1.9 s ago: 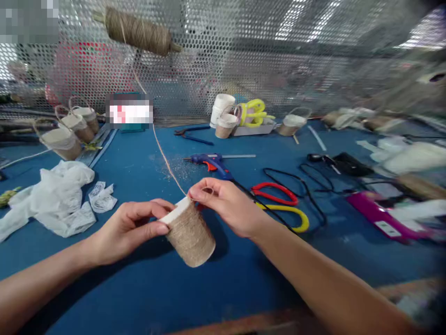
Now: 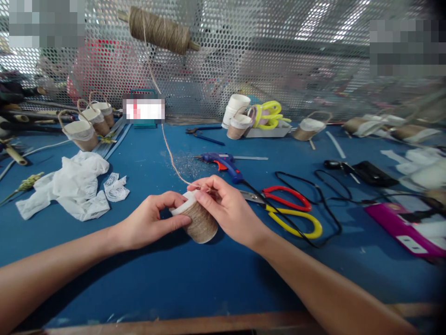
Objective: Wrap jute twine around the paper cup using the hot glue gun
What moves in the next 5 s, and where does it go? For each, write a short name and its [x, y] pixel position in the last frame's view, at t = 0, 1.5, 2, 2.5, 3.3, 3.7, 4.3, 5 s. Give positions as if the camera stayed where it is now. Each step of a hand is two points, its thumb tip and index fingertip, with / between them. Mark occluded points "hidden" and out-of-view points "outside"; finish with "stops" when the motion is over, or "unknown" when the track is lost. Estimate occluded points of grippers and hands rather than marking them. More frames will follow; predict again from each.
twine-wrapped paper cup: [197, 219] [191, 202] [191, 194] [186, 190] [186, 190] [186, 190] [184, 188] [187, 191]
blue hot glue gun: [223, 163] [222, 156] [246, 170] [236, 195] [236, 194] [235, 194] [232, 199] [238, 192]
jute twine strand: [169, 152] [155, 144] [157, 147] stops
left hand: [190, 219]/[185, 220] [180, 206]/[176, 207] [176, 198]/[175, 199] [175, 195]/[174, 197] stops
right hand: [195, 190]/[204, 198] [225, 165]/[226, 159] [229, 188]/[223, 192] [222, 202]/[216, 195] [224, 199]/[223, 203] [223, 197]/[219, 200] [222, 202]/[218, 207] [225, 202]/[225, 207]

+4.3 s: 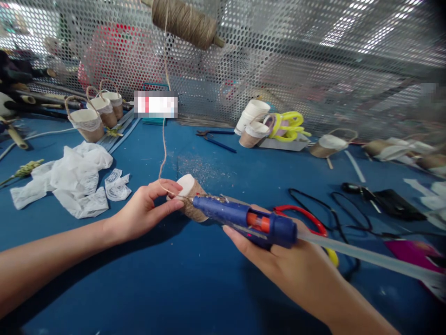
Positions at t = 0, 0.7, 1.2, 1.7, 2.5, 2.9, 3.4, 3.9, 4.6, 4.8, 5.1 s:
blue hot glue gun: [247, 221] [254, 213] [253, 213] [254, 207] [255, 199] [256, 202] [255, 199] [252, 198] [244, 218] [244, 218] [253, 202]

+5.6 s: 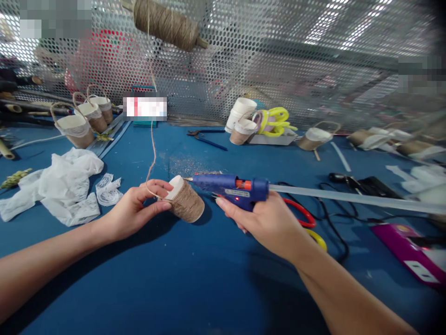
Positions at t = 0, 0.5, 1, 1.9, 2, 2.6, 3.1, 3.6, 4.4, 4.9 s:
twine-wrapped paper cup: [185, 200] [185, 204] [185, 208] [189, 219] [190, 222] [194, 232] [197, 239] [198, 241] [189, 231] [187, 233]
blue hot glue gun: [234, 189] [237, 162] [222, 163] [226, 168] stops
jute twine strand: [154, 151] [152, 151] [148, 151] [170, 145] [170, 146] [176, 150] [179, 151] [181, 150] [177, 152] [183, 149]
left hand: [168, 204]/[168, 207] [169, 205]/[167, 207] [171, 208]/[167, 211] [173, 215]/[171, 219] [174, 218]/[172, 221] [175, 226]/[172, 232] [176, 231]/[175, 236] [174, 231]/[176, 236] [178, 229]/[179, 212] [184, 221]/[178, 222]
right hand: [219, 199]/[235, 220] [230, 169]/[234, 177] [221, 164]/[225, 169] [197, 180]/[198, 179] [199, 183]/[199, 182] [202, 194]/[201, 193] [199, 199]/[197, 196] [197, 197]/[192, 202] [194, 205]/[197, 215] [194, 203]/[197, 207]

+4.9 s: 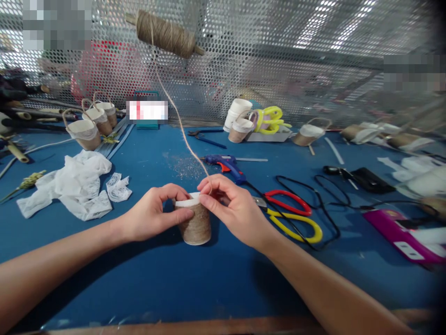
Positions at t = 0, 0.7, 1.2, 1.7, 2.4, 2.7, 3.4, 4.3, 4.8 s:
twine-wrapped paper cup: [195, 221] [193, 218] [194, 216] [191, 214] [192, 213] [191, 212] [191, 209] [187, 196] [191, 196]
blue hot glue gun: [226, 165] [226, 165] [226, 165] [226, 165] [226, 165] [226, 165] [226, 165] [226, 165] [247, 150]
jute twine strand: [188, 146] [195, 145] [189, 147] [186, 144] [186, 140] [185, 138] [192, 136] [144, 145] [144, 145]
left hand: [192, 211]/[186, 212] [192, 210]/[186, 212] [194, 205]/[189, 202] [195, 208]/[194, 206] [191, 207]/[191, 207] [190, 206]/[191, 206] [189, 202]/[187, 205] [183, 188]/[178, 191] [184, 190]/[180, 190]
right hand: [200, 194]/[203, 197] [202, 194]/[206, 194] [203, 194]/[202, 196] [202, 197]/[203, 200] [203, 194]/[198, 190] [204, 193]/[199, 190] [207, 192]/[202, 181] [226, 170]/[230, 165] [237, 165]/[235, 166]

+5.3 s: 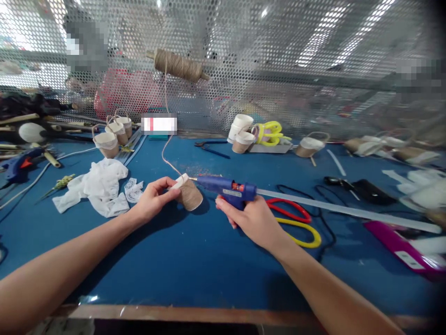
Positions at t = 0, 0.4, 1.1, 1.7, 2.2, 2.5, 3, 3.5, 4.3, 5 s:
blue hot glue gun: [229, 189] [225, 198] [227, 200] stops
right hand: [217, 199]/[222, 209] [213, 207]/[217, 217] [215, 207]/[214, 209] [217, 212]/[210, 209] [218, 212]/[208, 208] [223, 212]/[208, 210] [219, 206]/[216, 207] [227, 211]/[211, 209] [220, 205]/[216, 208] [218, 205]/[217, 208]

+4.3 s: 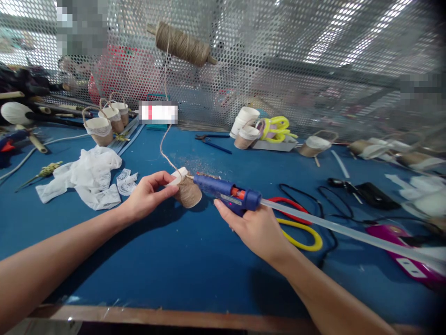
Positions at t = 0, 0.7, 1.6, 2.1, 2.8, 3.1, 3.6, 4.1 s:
blue hot glue gun: [230, 194] [229, 196] [223, 201] [226, 199] [228, 198] [223, 201] [230, 192] [228, 190]
right hand: [220, 203]/[215, 205] [218, 203]/[216, 205] [214, 209]/[209, 207] [214, 209]/[210, 205] [217, 207]/[213, 206] [211, 211]/[207, 209] [219, 200]/[225, 217] [217, 200]/[223, 215]

